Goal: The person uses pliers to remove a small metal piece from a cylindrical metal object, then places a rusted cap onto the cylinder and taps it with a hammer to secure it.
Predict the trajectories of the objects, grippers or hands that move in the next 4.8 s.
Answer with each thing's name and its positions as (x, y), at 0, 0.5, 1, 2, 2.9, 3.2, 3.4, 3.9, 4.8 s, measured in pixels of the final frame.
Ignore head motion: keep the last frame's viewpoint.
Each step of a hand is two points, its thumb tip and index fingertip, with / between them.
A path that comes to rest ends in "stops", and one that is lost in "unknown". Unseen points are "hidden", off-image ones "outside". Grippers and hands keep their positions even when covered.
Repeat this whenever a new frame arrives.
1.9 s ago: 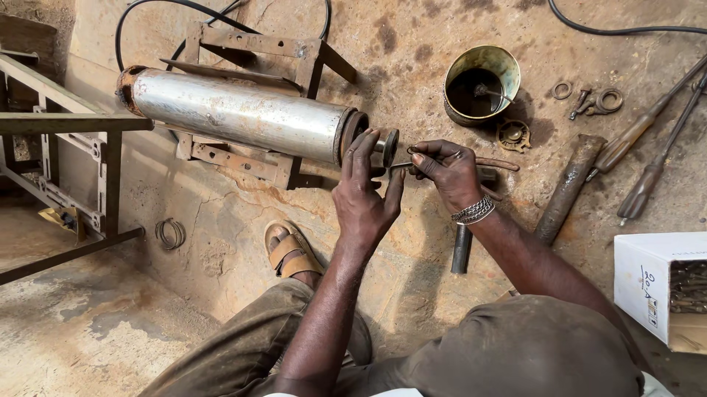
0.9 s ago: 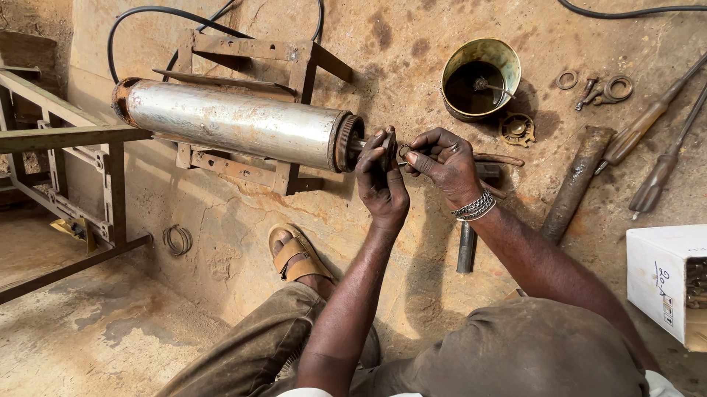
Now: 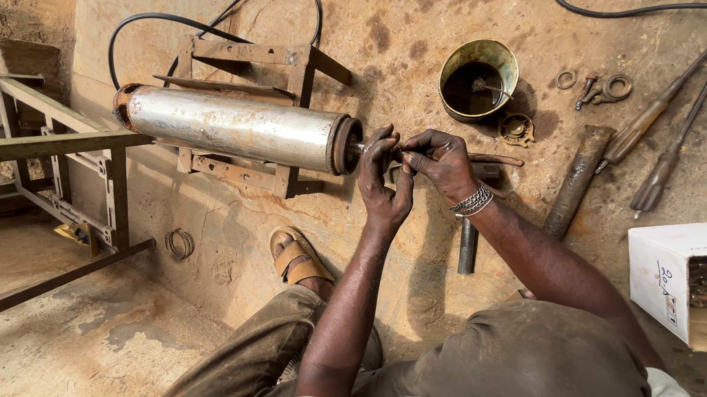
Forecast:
pliers with brown handles: (483, 168) (483, 168) (456, 164) (487, 175) (445, 166) (444, 165) (444, 163) (440, 162) (435, 166)
left hand: (404, 162)/(392, 141) (392, 153)/(391, 138) (396, 151)/(390, 129) stops
right hand: (407, 157)/(408, 147) (426, 156)/(425, 143) (467, 193)/(477, 144) (505, 211)/(492, 197) (485, 203)/(466, 170) (495, 202)/(467, 169) (495, 199)/(468, 168) (483, 193)/(464, 162) (483, 200)/(460, 166)

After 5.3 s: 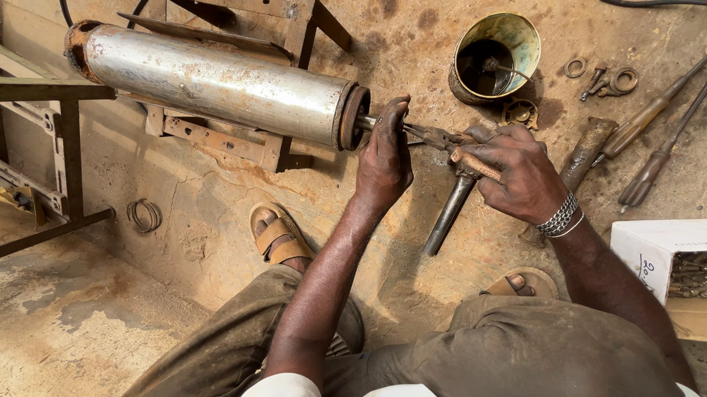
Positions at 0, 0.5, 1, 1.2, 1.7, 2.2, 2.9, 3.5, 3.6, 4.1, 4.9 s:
pliers with brown handles: (456, 147) (455, 148) (456, 147) (455, 149) (450, 154) (460, 172) (496, 165) (509, 152) (496, 140) (485, 136) (471, 143)
steel cylindrical pump motor: (220, 84) (219, 85) (219, 85) (218, 84) (219, 84) (222, 84) (225, 85) (236, 87) stops
left hand: (399, 135)/(400, 104) (401, 133)/(402, 104) (400, 137)/(403, 102) (399, 140)/(404, 104) (397, 137)/(401, 101) (401, 137)/(396, 100) (402, 124)/(395, 99) (403, 156)/(412, 103) (400, 155)/(403, 95) (401, 157)/(399, 102) (399, 151)/(403, 103)
right hand: (485, 181)/(465, 147) (485, 179)/(467, 148) (482, 179)/(465, 147) (483, 180)/(467, 150) (474, 185)/(467, 155) (473, 208)/(454, 182) (481, 181)/(482, 149) (465, 151)/(453, 151) (449, 136)/(449, 139) (451, 143)/(457, 118) (432, 141)/(430, 125)

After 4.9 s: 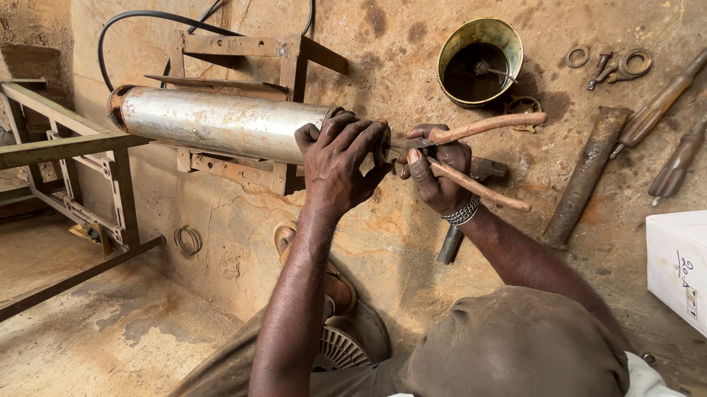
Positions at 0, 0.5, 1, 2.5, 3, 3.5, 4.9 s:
pliers with brown handles: (453, 151) (449, 149) (481, 156) (460, 139) (462, 132) (490, 224) (498, 225)
left hand: (389, 164)/(383, 121) (385, 164)/(376, 125) (382, 171)/(373, 126) (386, 167)/(383, 123) (387, 166)/(379, 129) (389, 142)/(351, 81) (270, 68)/(256, 68)
right hand: (414, 154)/(413, 137) (412, 151)/(411, 133) (435, 154)/(434, 135) (421, 144)/(416, 128) (421, 140)/(415, 126) (512, 241)/(516, 232) unknown

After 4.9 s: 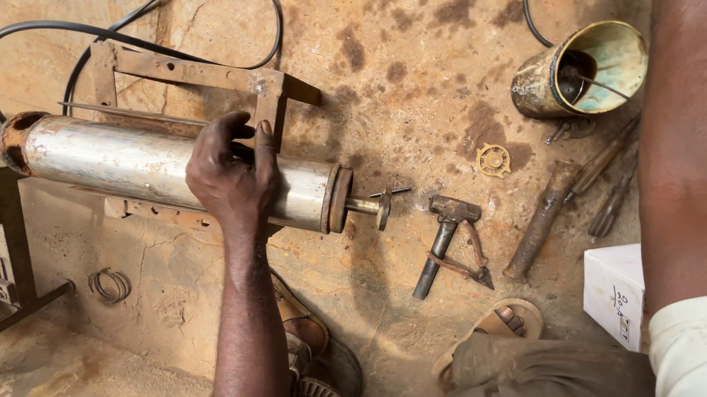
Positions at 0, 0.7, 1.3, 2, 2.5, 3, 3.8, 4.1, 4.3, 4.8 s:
rusted metal end cap: hidden outside (452, 133) (420, 128) (438, 143) (441, 128) (448, 129) stops
brass segmented thrust bearing: (493, 160) (493, 160) (493, 160) (493, 160) (493, 160) (493, 160) (492, 184) (484, 186) (478, 191) (660, 304)
steel cylindrical pump motor: (177, 171) (193, 178) stops
left hand: (255, 118)/(238, 116) (302, 101)/(213, 61) (477, 147)/(420, 113) (377, 141)/(413, 125) (389, 145)/(425, 136) (418, 150)/(401, 135) (475, 167)/(489, 157) (480, 188)/(476, 164) (474, 192)/(475, 170) (636, 343)/(657, 279)

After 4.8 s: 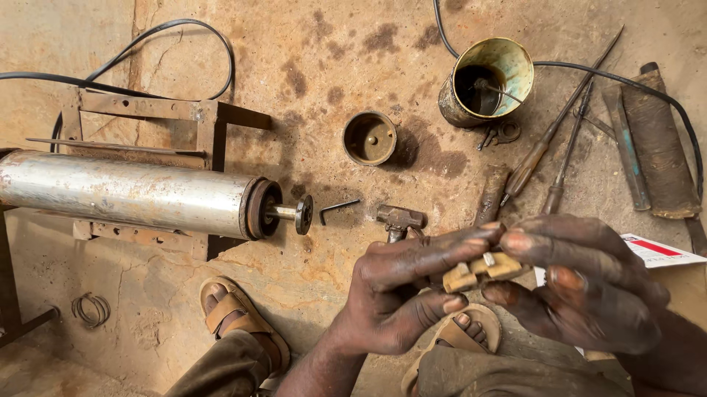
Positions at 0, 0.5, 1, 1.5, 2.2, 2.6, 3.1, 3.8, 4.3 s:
brass segmented thrust bearing: (484, 269) (428, 234) (424, 215) (428, 200) (458, 250) hidden hidden (404, 194) (366, 146)
left hand: (459, 304)/(470, 245) (426, 274)/(407, 216) (415, 241)/(396, 192) (431, 231)/(412, 207) (453, 250)/(433, 216) (451, 245)/(450, 225) (372, 240)/(409, 184) (358, 215)/(378, 179) (385, 224)/(391, 205)
right hand: (490, 301)/(541, 261) (426, 286)/(425, 245) (464, 232)/(478, 215) (442, 278)/(430, 218) (494, 302)/(508, 239) (460, 319)/(464, 233) (412, 258)/(407, 183) (409, 213)/(404, 167) (383, 136)/(378, 134)

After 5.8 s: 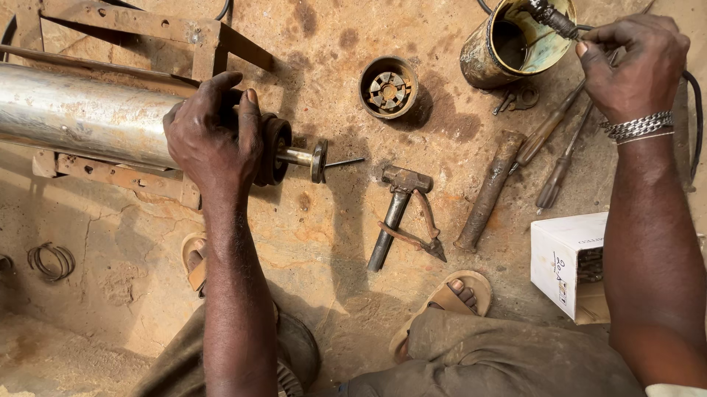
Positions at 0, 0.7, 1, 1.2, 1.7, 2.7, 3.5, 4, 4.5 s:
wire-handled oil swab: (563, 25) (412, 83) (404, 84) (401, 106) (407, 83) hidden (403, 94) (361, 160) (359, 164)
steel cylindrical pump motor: (127, 124) (115, 129) (105, 125) (99, 115) (98, 117) (59, 122) (65, 124) (92, 127) (102, 128)
left hand: (246, 95)/(237, 80) (251, 89)/(236, 69) (232, 73)/(223, 52) (226, 110)/(211, 88) (214, 113)/(216, 97) (237, 121)/(231, 88) (227, 116)/(223, 86) (213, 110)/(212, 90) (203, 107)/(209, 95)
right hand: (593, 53)/(598, 48) (441, 78)/(438, 80) (429, 88)/(426, 83) (428, 88)/(422, 92) (441, 97)/(446, 100) (450, 70)/(454, 77) (430, 106)/(434, 100) (386, 169)/(389, 163) (378, 172)/(385, 167)

